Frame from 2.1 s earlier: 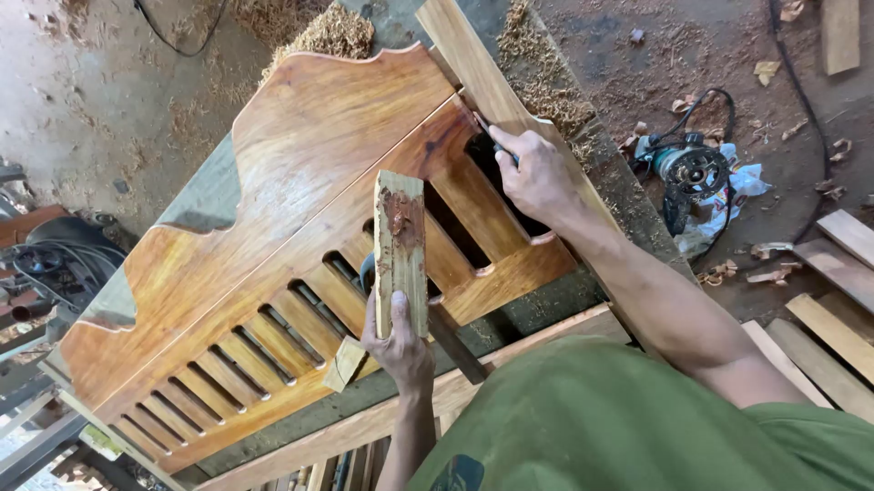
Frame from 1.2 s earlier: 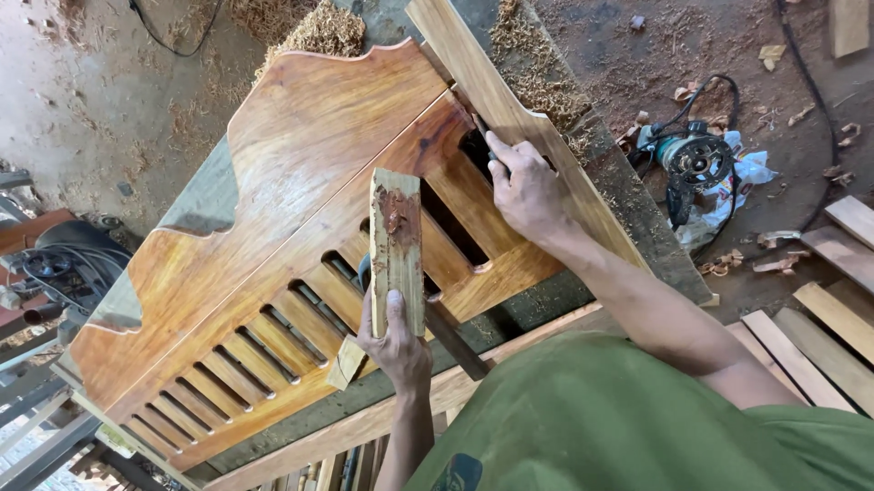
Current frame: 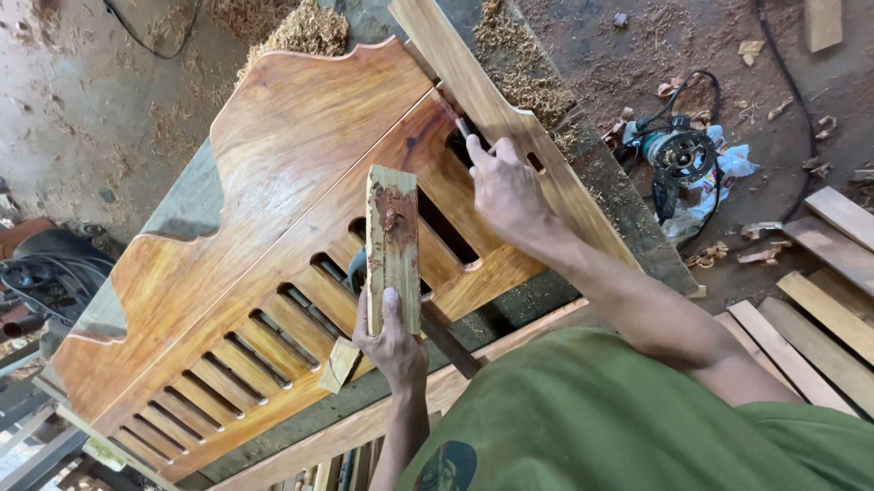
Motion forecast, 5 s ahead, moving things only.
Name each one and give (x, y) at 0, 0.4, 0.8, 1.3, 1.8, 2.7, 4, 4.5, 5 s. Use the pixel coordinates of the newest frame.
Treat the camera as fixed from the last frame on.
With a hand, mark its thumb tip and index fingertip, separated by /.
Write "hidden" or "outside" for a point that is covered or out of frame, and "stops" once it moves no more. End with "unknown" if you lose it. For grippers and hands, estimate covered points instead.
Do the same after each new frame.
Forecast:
wooden board with reddish-brown putty: (393, 248) (379, 251) (384, 251) (386, 251) (385, 251) (383, 248) (373, 247) (374, 240) (369, 249)
small knife with blue-black handle: (468, 132) (490, 131) (466, 108) (481, 131) (482, 141) (475, 137) (414, 206) (410, 216) (410, 235)
left hand: (395, 283)/(379, 268) (388, 319)/(379, 304) (390, 313)/(381, 298) (390, 310)/(381, 295) (391, 308)/(380, 292) (380, 291)/(368, 276) (386, 281)/(370, 264) (386, 279)/(368, 259) (393, 286)/(364, 263)
right hand: (476, 175)/(466, 140) (497, 151)/(482, 122) (482, 133)/(463, 109) (493, 155)/(478, 129) (493, 179)/(480, 150) (484, 160)/(473, 132) (442, 217)/(417, 205) (430, 230)/(407, 216) (432, 242)/(411, 236)

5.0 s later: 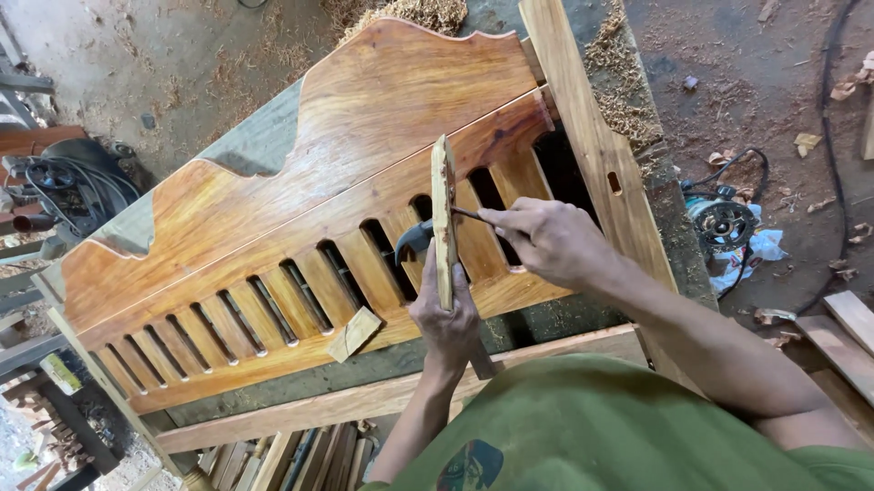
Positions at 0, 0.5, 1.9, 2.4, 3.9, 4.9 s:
wooden board with reddish-brown putty: (444, 222) (408, 218) (422, 222) (415, 225) stops
small knife with blue-black handle: (485, 220) (549, 132) (536, 58) (529, 51) (523, 44) (526, 51)
left hand: (457, 264)/(435, 235) (418, 252)/(401, 232) (422, 256)/(410, 236) (417, 259)/(405, 241) stops
right hand: (505, 231)/(484, 221) (553, 140)/(542, 103) (540, 73)/(535, 59) (536, 61)/(524, 50) (525, 61)/(526, 44) (529, 81)/(529, 69)

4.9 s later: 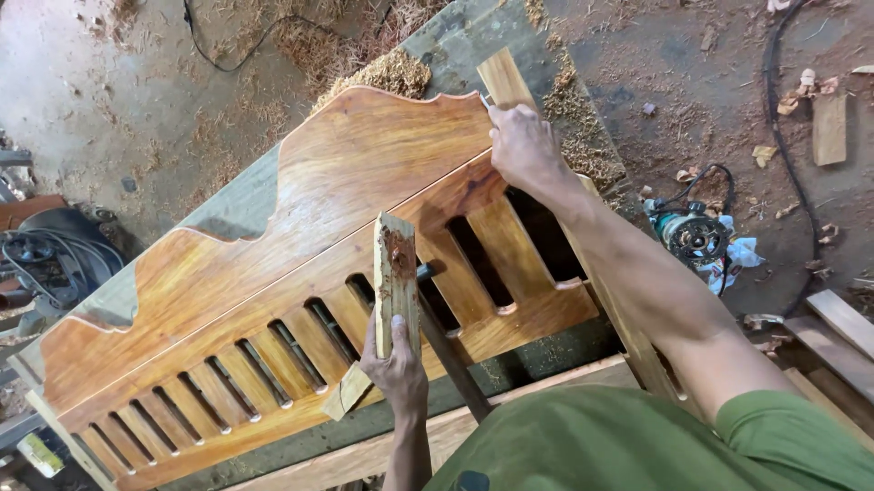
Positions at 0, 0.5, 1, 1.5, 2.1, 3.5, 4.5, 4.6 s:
wooden board with reddish-brown putty: (396, 284) (394, 284) (393, 285) (394, 286) (395, 285) (414, 261) (406, 261) (406, 262)
small knife with blue-black handle: (488, 108) (484, 102) (498, 116) (504, 124) (491, 114) (449, 238) (510, 144) (509, 141)
left hand: (399, 320)/(385, 301) (397, 319)/(386, 301) (394, 318)/(382, 300) (396, 320)/(387, 302) (395, 319)/(389, 301) (422, 300)/(406, 280) (409, 300)/(392, 285) (408, 300)/(391, 284)
right hand: (493, 134)/(492, 122) (491, 126)/(487, 109) (504, 133)/(500, 107) (511, 134)/(498, 122) (497, 131)/(489, 112) (473, 252)/(447, 238) (509, 151)/(510, 129) (507, 148)/(507, 126)

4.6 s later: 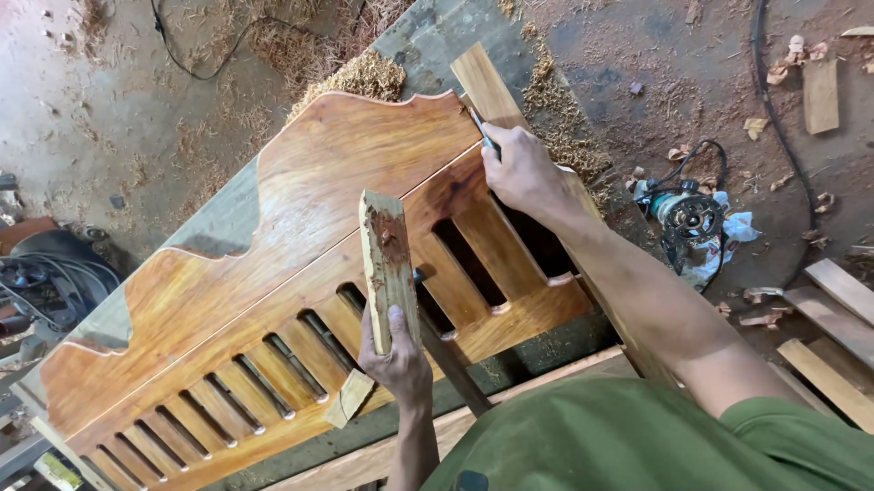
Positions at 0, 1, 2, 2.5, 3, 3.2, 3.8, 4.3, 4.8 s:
wooden board with reddish-brown putty: (389, 270) (380, 280) (387, 274) (380, 276) (381, 277) (382, 276) (387, 273) (384, 275) (370, 269)
small knife with blue-black handle: (486, 138) (505, 124) (496, 151) (504, 147) (501, 151) (504, 149) (492, 144) (484, 133) (425, 159)
left hand: (393, 310)/(376, 294) (384, 317)/(371, 301) (388, 312)/(375, 296) (382, 314)/(371, 296) (382, 315)/(372, 297) (386, 309)/(371, 293) (391, 307)/(377, 292) (386, 312)/(375, 295) (369, 309)/(365, 294)
right hand: (484, 146)/(484, 122) (514, 132)/(495, 112) (501, 159)/(488, 147) (504, 155)/(495, 128) (502, 161)/(495, 136) (506, 160)/(491, 137) (500, 158)/(486, 146) (459, 128)/(472, 134) (442, 153)/(408, 155)

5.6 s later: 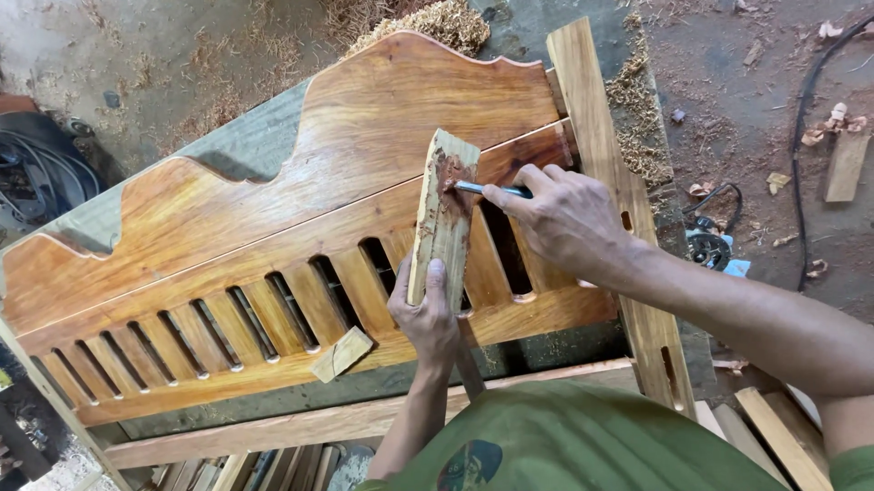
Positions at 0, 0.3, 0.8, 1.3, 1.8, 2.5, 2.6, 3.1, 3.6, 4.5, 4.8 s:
wooden board with reddish-brown putty: (444, 220) (451, 224) (429, 208) (442, 215) (434, 219) (425, 225) (426, 225) (429, 226) (424, 226) (428, 224) (437, 221)
small knife with blue-black handle: (486, 190) (494, 194) (590, 161) (571, 133) (581, 110) (576, 109) (603, 148) (626, 136) (608, 135) (567, 117) (562, 117)
left hand: (443, 262)/(435, 244) (446, 268)/(435, 246) (431, 255)/(412, 236) (440, 256)/(425, 236) (427, 261)/(416, 240) (420, 266)/(408, 245) (418, 266)/(409, 245) (422, 266)/(412, 245) (420, 266)/(412, 246) (426, 259)/(413, 242) (434, 261)/(419, 243)
right hand: (517, 212)/(490, 193) (523, 215)/(499, 202) (594, 180)/(573, 161) (571, 148)/(563, 143) (600, 109)/(579, 130) (595, 112)/(600, 129) (575, 127)/(585, 142) (597, 110)/(594, 126) (576, 121)/(584, 132) (570, 136)/(564, 122) (568, 149)/(558, 131)

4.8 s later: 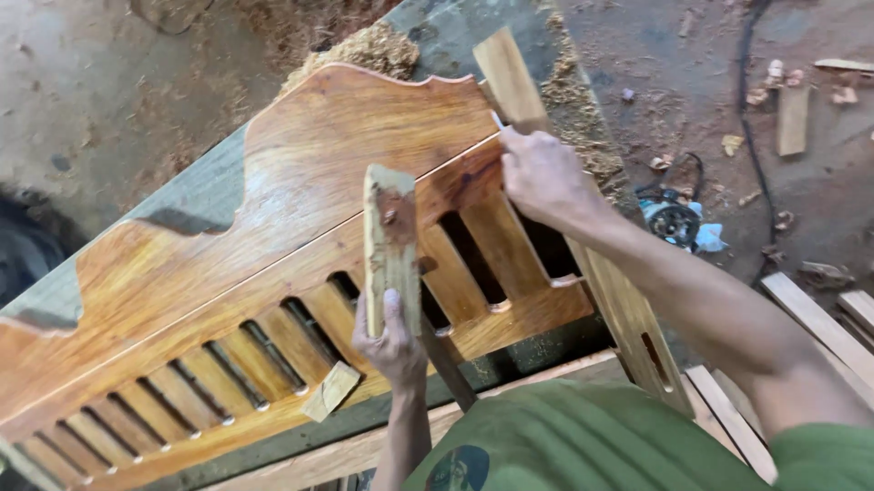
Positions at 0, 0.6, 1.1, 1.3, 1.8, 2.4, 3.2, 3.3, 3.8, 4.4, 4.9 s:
small knife with blue-black handle: (500, 127) (435, 219) (486, 220) (521, 161) (503, 127) (503, 123) (501, 150) (498, 155) (497, 128) (450, 236) (461, 266)
left hand: (395, 292)/(378, 275) (397, 286)/(380, 270) (394, 284)/(375, 269) (386, 285)/(369, 269) (391, 286)/(377, 270) (391, 290)/(379, 271) (391, 286)/(377, 272) (386, 287)/(373, 272) (382, 291)/(369, 276) (379, 279)/(381, 269) (366, 286)/(368, 265)
right hand: (510, 158)/(499, 141) (461, 240)/(429, 223) (494, 232)/(468, 208) (523, 182)/(513, 142) (503, 139)/(495, 109) (505, 137)/(499, 103) (498, 169)/(487, 127) (500, 177)/(488, 140) (491, 166)/(495, 129) (463, 245)/(446, 224) (463, 264)/(442, 255)

